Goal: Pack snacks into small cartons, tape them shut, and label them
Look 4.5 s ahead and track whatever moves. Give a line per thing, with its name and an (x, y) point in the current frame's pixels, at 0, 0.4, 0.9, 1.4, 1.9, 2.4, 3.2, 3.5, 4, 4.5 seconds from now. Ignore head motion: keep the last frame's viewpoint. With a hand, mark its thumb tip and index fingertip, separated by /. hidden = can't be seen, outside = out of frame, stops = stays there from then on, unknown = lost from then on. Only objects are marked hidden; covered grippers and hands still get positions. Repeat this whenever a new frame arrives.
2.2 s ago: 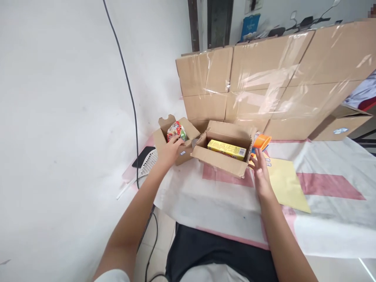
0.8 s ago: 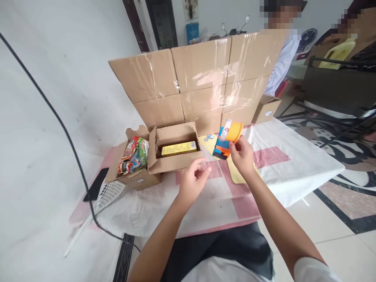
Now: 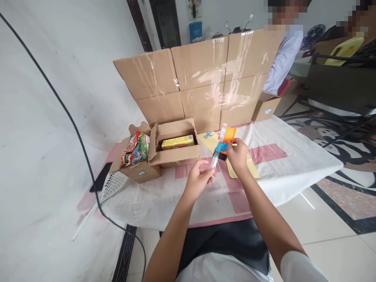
long brown carton: (175, 146) (175, 146) (175, 145) (187, 142) (191, 144) (192, 147) (193, 151) stops
orange and blue tape dispenser: (225, 141) (220, 143) (219, 135) (219, 135) (219, 135) (223, 141) (253, 146) (247, 150) (245, 151) (237, 147)
left hand: (217, 167)/(210, 164) (212, 167)/(206, 162) (151, 150)/(152, 141) (180, 167)/(183, 151) (178, 144)/(180, 123) (192, 153)/(189, 144) (239, 165)/(236, 160) (228, 164)/(226, 164) (231, 172)/(230, 179) (222, 166)/(222, 170)
right hand: (228, 142)/(227, 146) (225, 140)/(225, 137) (201, 132)/(199, 124) (209, 139)/(202, 140) (212, 145)/(213, 130) (218, 136)/(225, 143) (252, 148)/(252, 156) (247, 148)/(247, 156) (249, 144)/(248, 154) (240, 138)/(242, 146)

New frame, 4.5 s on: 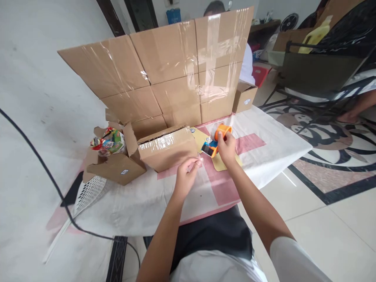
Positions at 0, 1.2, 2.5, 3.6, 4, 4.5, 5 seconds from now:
large yellow label sheet: (224, 150) (224, 150) (224, 150) (237, 163) (248, 164) (234, 169) (220, 182)
small blue and white sticker: hidden hidden hidden hidden (232, 148) (221, 153) (217, 158)
small blue and white sticker: hidden hidden hidden hidden (233, 153) (222, 160) (215, 165)
left hand: (200, 161)/(201, 164) (152, 134)/(154, 134) (161, 144)/(166, 133) (181, 166)/(184, 161) (215, 147)/(221, 148) (222, 155)/(221, 145) (210, 160)/(213, 153)
right hand: (219, 130)/(221, 138) (177, 137)/(178, 145) (198, 160)/(199, 161) (241, 164)/(237, 159) (256, 169)/(251, 163) (247, 165)/(247, 152) (222, 161)/(225, 171)

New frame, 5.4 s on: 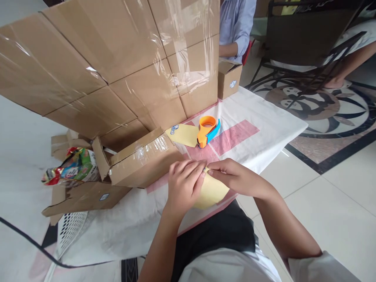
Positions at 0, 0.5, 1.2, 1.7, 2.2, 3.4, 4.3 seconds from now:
large yellow label sheet: (210, 190) (225, 151) (225, 150) (219, 156) (204, 180) (211, 195) (232, 144)
small blue and white sticker: (179, 180) (154, 193) (100, 197) hidden hidden hidden hidden
small blue and white sticker: (217, 151) (224, 135) (223, 135) (225, 142) (203, 172) (203, 180) (193, 179)
left hand: (201, 172)/(210, 161) (155, 195)/(154, 187) (98, 197)/(104, 204) (183, 182)/(181, 198) (208, 173)/(208, 159) (207, 181)/(205, 180) (188, 182)/(189, 180)
right hand: (205, 173)/(213, 185) (234, 127)/(236, 125) (233, 135)/(234, 131) (231, 146)/(232, 137) (204, 171)/(204, 177) (209, 180)/(223, 186) (195, 173)/(200, 188)

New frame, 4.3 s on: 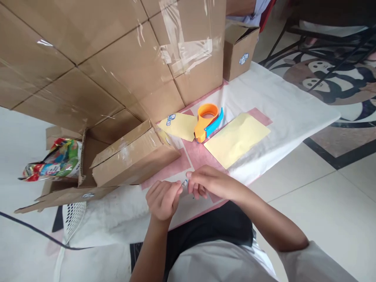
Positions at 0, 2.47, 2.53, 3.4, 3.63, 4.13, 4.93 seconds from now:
long brown carton: (134, 158) (276, 56) (264, 56) (220, 66) stops
brown carton with notched flaps: (68, 180) (68, 180) (68, 180) (68, 180) (70, 188) (81, 186) (107, 166)
colorful snack bag: (54, 161) (54, 161) (54, 161) (42, 163) (21, 176) (16, 179) (2, 186)
left hand: (178, 187)/(181, 185) (94, 217)/(71, 215) (88, 218)/(65, 215) (30, 154)/(27, 155) outside/(1, 154) unknown
right hand: (187, 177)/(192, 194) (263, 83)/(331, 37) (257, 83)/(317, 37) (112, 149)/(115, 138) (82, 192)/(72, 172) (97, 173)/(87, 176) (86, 129)/(83, 119)

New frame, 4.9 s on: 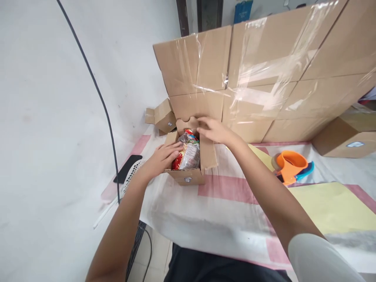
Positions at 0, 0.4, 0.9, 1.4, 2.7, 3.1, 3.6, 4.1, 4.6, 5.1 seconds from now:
brown carton with notched flaps: (189, 161) (188, 163) (185, 163) (183, 163) (173, 167) (180, 169) (208, 173) (211, 168) stops
orange and blue tape dispenser: (293, 168) (293, 168) (293, 168) (293, 168) (285, 168) (290, 169) (290, 169) (281, 168) (291, 177) (302, 202)
left hand: (176, 153)/(184, 151) (181, 167)/(178, 158) (188, 179)/(184, 174) (183, 177)/(184, 174) (193, 178)/(188, 166) (193, 189)/(200, 179) (229, 188)/(233, 172) (230, 184)/(235, 169) (229, 183)/(238, 169) (282, 215)/(284, 212)
right hand: (198, 129)/(196, 120) (191, 143)/(195, 146) (198, 142)/(194, 124) (184, 151)/(186, 131) (289, 156)/(295, 155) (196, 201)/(208, 152) (288, 177)/(294, 154) (289, 161)/(286, 152) (300, 161)/(294, 153) (312, 185)/(313, 180)

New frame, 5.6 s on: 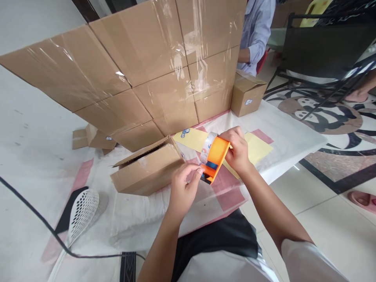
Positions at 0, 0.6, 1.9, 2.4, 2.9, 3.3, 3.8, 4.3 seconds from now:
orange and blue tape dispenser: (214, 157) (216, 157) (210, 157) (208, 153) (216, 126) (210, 129) stops
left hand: (200, 169)/(202, 172) (206, 177)/(204, 176) (210, 180)/(210, 181) (206, 176)/(206, 182) (206, 178)/(206, 183) (192, 177)/(194, 178) (188, 187)/(177, 168) (146, 172)/(136, 157)
right hand: (222, 140)/(215, 142) (223, 144)/(218, 142) (213, 149)/(219, 160) (211, 137)/(219, 152) (225, 117)/(223, 130) (212, 135)/(215, 134) (189, 178)/(194, 186) (141, 154)/(148, 160)

